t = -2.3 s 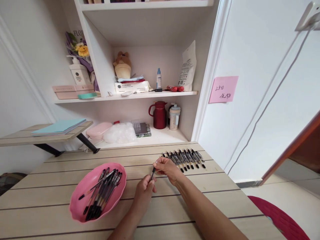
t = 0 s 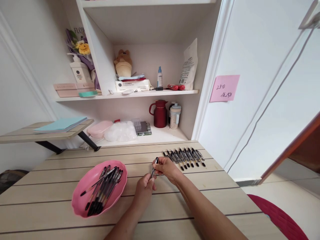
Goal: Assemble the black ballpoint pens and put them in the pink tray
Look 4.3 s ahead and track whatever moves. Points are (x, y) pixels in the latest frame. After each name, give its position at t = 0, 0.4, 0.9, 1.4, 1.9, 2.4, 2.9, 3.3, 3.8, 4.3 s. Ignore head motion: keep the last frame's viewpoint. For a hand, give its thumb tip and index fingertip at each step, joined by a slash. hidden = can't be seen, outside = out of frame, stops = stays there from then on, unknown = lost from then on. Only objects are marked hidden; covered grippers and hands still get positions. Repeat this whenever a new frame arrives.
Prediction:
black ballpoint pen: (152, 174) (142, 163) (96, 177) hidden hidden hidden hidden hidden hidden hidden
black ballpoint pen: hidden hidden (168, 165) (169, 162) (154, 175) (153, 179) (158, 178) stops
clear and black pen cap: (155, 163) (146, 154) (104, 169) hidden hidden hidden hidden hidden hidden hidden
left hand: (154, 179)/(156, 183) (142, 170)/(142, 169) (95, 185)/(94, 189) (110, 178)/(112, 177) (156, 172)/(157, 172) (156, 176)/(158, 177) (162, 180)/(163, 180) stops
right hand: (152, 165)/(154, 166) (158, 157)/(157, 157) (168, 156)/(170, 160) (173, 170)/(174, 171) (161, 183)/(164, 189) (172, 166)/(172, 165) (167, 162)/(166, 161) (168, 163)/(169, 162) (166, 166)/(168, 166) (162, 166)/(163, 168)

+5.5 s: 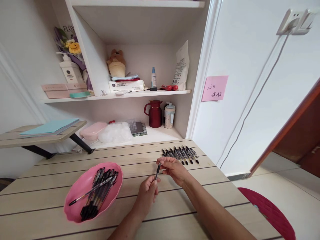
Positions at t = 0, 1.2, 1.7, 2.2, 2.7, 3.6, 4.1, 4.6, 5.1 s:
black ballpoint pen: (155, 178) (156, 178) (156, 179) (155, 177) (152, 176) (153, 176) (153, 177) (111, 163) (88, 184)
black ballpoint pen: (90, 191) (90, 191) (90, 191) (90, 191) (90, 191) (90, 191) (90, 191) (92, 188) (93, 184)
clear and black pen cap: hidden (164, 153) (164, 153) (164, 153) (159, 159) (157, 164) (156, 166) (118, 153) (95, 175)
left hand: (158, 181)/(161, 181) (158, 182)/(161, 181) (158, 182)/(161, 181) (157, 180)/(159, 180) (155, 178)/(156, 179) (157, 179)/(159, 180) (157, 180)/(159, 181) (115, 176)/(114, 174) (85, 194)/(83, 200)
right hand: (160, 162)/(159, 163) (160, 164)/(161, 165) (160, 165)/(161, 166) (168, 153)/(169, 156) (163, 162)/(161, 159) (155, 163)/(157, 162) (153, 165)/(155, 167) (172, 163)/(171, 168) (176, 169)/(179, 175)

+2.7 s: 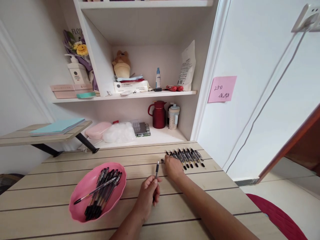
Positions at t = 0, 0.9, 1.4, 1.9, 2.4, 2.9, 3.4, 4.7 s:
black ballpoint pen: (156, 178) (158, 179) (158, 179) (115, 163) (93, 183) hidden hidden hidden
black ballpoint pen: hidden hidden hidden (171, 162) (171, 162) (170, 162) (158, 170) (163, 179)
black ballpoint pen: (94, 191) (94, 191) (94, 191) (96, 187) (98, 184) (100, 181) (100, 184) (100, 184)
clear and black pen cap: (163, 161) (162, 166) (161, 168) (123, 154) (100, 175) hidden hidden hidden
left hand: (159, 180)/(161, 181) (161, 182)/(163, 182) (161, 183)/(163, 183) (119, 177)/(118, 174) (90, 194)/(88, 199) (97, 189)/(93, 201) (142, 177)/(143, 175) (165, 182)/(167, 188)
right hand: (168, 164)/(165, 161) (159, 165)/(161, 164) (157, 167)/(160, 169) (177, 165)/(176, 171) (181, 172)/(184, 178) (175, 170)/(176, 171) (165, 180)/(169, 190) (170, 159)/(169, 158)

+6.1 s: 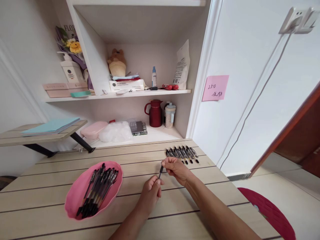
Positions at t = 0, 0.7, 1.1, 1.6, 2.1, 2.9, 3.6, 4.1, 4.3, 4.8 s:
black ballpoint pen: (159, 176) (159, 177) (159, 176) (158, 175) (156, 175) (159, 175) (158, 177) (142, 168) (106, 175) hidden
clear and black pen cap: (167, 153) (167, 153) (167, 153) (166, 153) (165, 154) (168, 153) (161, 165) (150, 159) (111, 164) hidden
left hand: (161, 180)/(163, 184) (162, 180)/(163, 184) (162, 180)/(163, 184) (161, 179)/(162, 183) (159, 177)/(161, 182) (161, 179)/(162, 183) (160, 180)/(162, 185) (140, 173)/(143, 174) (107, 179)/(107, 186) (140, 186)/(142, 185)
right hand: (162, 163)/(164, 165) (162, 162)/(164, 165) (162, 163)/(165, 165) (166, 157)/(168, 159) (167, 158)/(166, 156) (167, 153)/(167, 153) (159, 165)/(163, 168) (164, 159)/(164, 164) (167, 158)/(168, 162) (178, 162)/(179, 165)

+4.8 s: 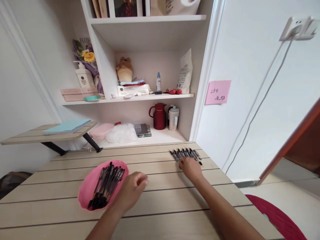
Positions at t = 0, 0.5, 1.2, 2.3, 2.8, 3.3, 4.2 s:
black ballpoint pen: (177, 158) (159, 172) (159, 175) (164, 169) stops
left hand: (146, 182)/(148, 181) (160, 167)/(160, 168) (163, 169)/(163, 170) (167, 168)/(168, 169) stops
right hand: (182, 163)/(183, 166) (165, 177)/(169, 184) (179, 163)/(178, 164) (166, 156)/(165, 155) (166, 155)/(167, 159) stops

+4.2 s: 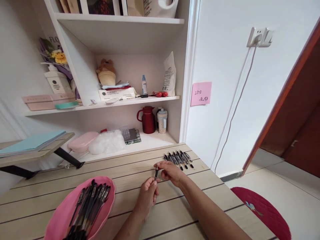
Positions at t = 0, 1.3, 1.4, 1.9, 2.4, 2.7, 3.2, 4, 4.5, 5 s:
black ballpoint pen: (155, 182) (154, 184) (154, 184) (154, 182) (154, 183) (148, 183) (87, 201) hidden hidden hidden
black ballpoint pen: hidden hidden hidden hidden hidden (174, 167) (174, 167) (152, 181) (154, 185) (159, 184)
clear and black pen cap: (166, 157) (159, 158) (160, 156) (157, 167) (156, 171) (156, 175) hidden hidden hidden hidden
left hand: (158, 181)/(159, 182) (157, 181)/(159, 180) (157, 181)/(159, 180) (158, 182)/(159, 182) (158, 182)/(159, 186) (146, 187)/(148, 187) (97, 199)/(94, 204) (157, 177)/(157, 177) (158, 179)/(158, 179) (164, 184)/(165, 183)
right hand: (156, 166)/(158, 169) (160, 160)/(159, 158) (159, 157)/(159, 157) (154, 167)/(156, 166) (151, 170)/(156, 174) (163, 181)/(167, 186) (181, 181)/(184, 186) (161, 186)/(163, 189) (174, 165)/(174, 165) (165, 163)/(164, 161)

